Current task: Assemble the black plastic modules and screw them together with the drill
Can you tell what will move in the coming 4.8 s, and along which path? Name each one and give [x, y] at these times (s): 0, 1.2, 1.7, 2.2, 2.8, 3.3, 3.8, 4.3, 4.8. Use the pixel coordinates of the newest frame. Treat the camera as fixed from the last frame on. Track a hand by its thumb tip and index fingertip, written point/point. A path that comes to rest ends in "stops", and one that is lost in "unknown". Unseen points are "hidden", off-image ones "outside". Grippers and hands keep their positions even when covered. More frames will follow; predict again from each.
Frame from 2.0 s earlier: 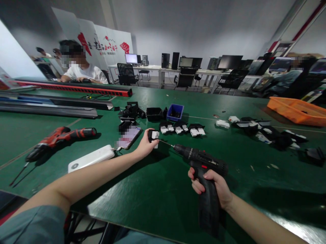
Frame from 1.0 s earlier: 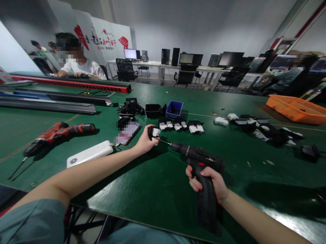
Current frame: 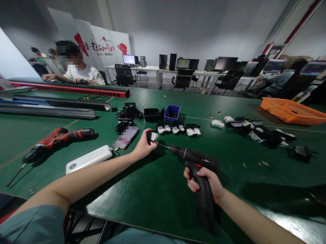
black cordless drill: [197, 167] [199, 166] [199, 165] [200, 165] [200, 165] [214, 158] [227, 149] [226, 150] [223, 146]
black and white plastic module: [152, 138] [152, 137] [153, 137] [151, 131] [151, 131] [152, 130] [148, 130] stops
left hand: [156, 144]/[153, 130] [157, 142]/[154, 131] [157, 142]/[154, 130] [154, 136]/[152, 122] [152, 135]/[151, 126] [157, 137]/[154, 125] [157, 142]/[160, 132] [157, 143]/[160, 136] [157, 144]/[161, 139]
right hand: [197, 172]/[188, 172] [197, 171]/[188, 171] [197, 170]/[188, 172] [198, 167]/[190, 167] [198, 166]/[190, 167] [210, 160]/[203, 158] [224, 147]/[221, 144] [224, 145]/[217, 143] [221, 145]/[218, 148]

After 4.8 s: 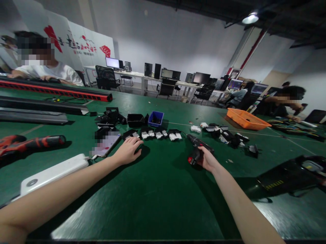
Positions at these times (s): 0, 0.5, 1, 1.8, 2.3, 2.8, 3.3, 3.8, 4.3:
white module with green tab: [175, 136] [175, 136] [172, 134] [162, 155] [172, 154] [167, 161] [170, 156] [166, 158] [159, 163]
black plastic cover plate: hidden hidden hidden [144, 155] [155, 157] [155, 166] [148, 154] [149, 156] [161, 164]
left hand: [141, 149]/[145, 144] [140, 150]/[145, 146] [140, 150]/[144, 148] [147, 155]/[149, 149] [152, 163]/[155, 149] [149, 172]/[156, 157] [147, 158]/[150, 152] [148, 161]/[153, 146] [157, 172]/[158, 152]
right hand: [197, 147]/[196, 150] [201, 150]/[205, 155] [169, 135]/[176, 127] [159, 164]/[160, 149] [173, 164]/[173, 148] [170, 170]/[166, 156] [172, 166]/[173, 151] [168, 168]/[168, 154] [162, 179]/[164, 154]

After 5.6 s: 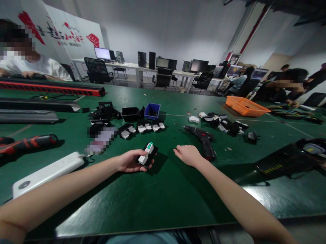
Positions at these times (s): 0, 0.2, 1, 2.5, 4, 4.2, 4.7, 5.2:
white module with green tab: [147, 153] [146, 153] [147, 155] [153, 157] [154, 157] [154, 157] [146, 150] [146, 150]
black plastic cover plate: [152, 156] [152, 155] [152, 157] [148, 152] [149, 153] [149, 153] [142, 146] [142, 146]
left hand: [147, 153]/[155, 154] [147, 153]/[155, 154] [148, 154]/[154, 157] [155, 168]/[155, 144] [153, 166]/[156, 145] [153, 166]/[156, 145] [147, 156]/[148, 141] [150, 153]/[150, 144]
right hand: [175, 150]/[180, 153] [172, 151]/[176, 155] [173, 154]/[173, 153] [156, 163]/[159, 160] [156, 165]/[158, 167] [159, 166]/[163, 169] [187, 143]/[188, 143] [181, 142]/[181, 144]

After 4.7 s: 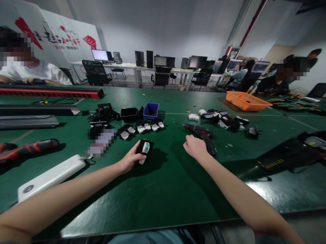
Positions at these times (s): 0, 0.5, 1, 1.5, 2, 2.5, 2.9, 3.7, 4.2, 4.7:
white module with green tab: [145, 150] [145, 150] [147, 152] [149, 152] [140, 142] [140, 141] [139, 142] [142, 146] stops
black plastic cover plate: [141, 146] [141, 147] [142, 150] [143, 150] [134, 140] [135, 141] [134, 142] [137, 143] stops
left hand: [146, 156]/[147, 141] [149, 153]/[149, 144] [149, 158]/[150, 143] [151, 157]/[151, 143] [143, 145]/[139, 136] [143, 146]/[139, 136] [142, 147]/[139, 136] [145, 151]/[142, 137] stops
right hand: [187, 141]/[188, 141] [180, 141]/[181, 142] [173, 135]/[172, 136] [178, 135]/[178, 136] [178, 136]/[178, 138] [174, 134]/[174, 135] [153, 142]/[155, 144] [146, 152]/[148, 152] stops

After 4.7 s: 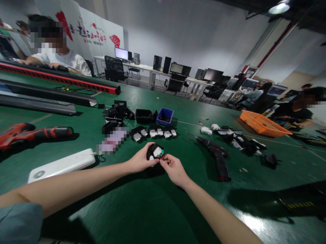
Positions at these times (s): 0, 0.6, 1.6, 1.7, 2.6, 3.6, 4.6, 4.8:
white module with green tab: [157, 153] [154, 150] stops
black plastic cover plate: [151, 150] [148, 147] [148, 148] [147, 145] [148, 146] stops
left hand: [159, 160]/[157, 144] [157, 156]/[155, 143] [156, 155]/[154, 142] [156, 152]/[152, 141] [156, 153]/[154, 143] stops
right hand: [159, 161]/[159, 162] [166, 161]/[167, 155] [172, 158]/[169, 156] [155, 174]/[153, 172] [144, 187]/[142, 185] [194, 148]/[195, 149] stops

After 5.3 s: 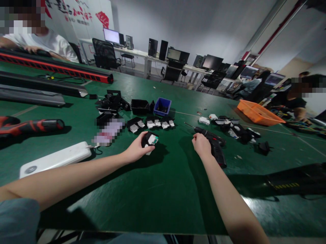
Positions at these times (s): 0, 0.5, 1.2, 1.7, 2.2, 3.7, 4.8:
left hand: [155, 146]/[152, 135] [155, 151]/[152, 133] [154, 143]/[150, 134] [152, 139]/[148, 134] [153, 142]/[150, 134] [155, 151]/[154, 135] [154, 152]/[154, 135]
right hand: [195, 138]/[194, 137] [196, 137]/[195, 137] [177, 143]/[176, 143] [130, 223]/[132, 219] [177, 143]/[175, 143] [157, 154]/[156, 154] [157, 153]/[157, 151]

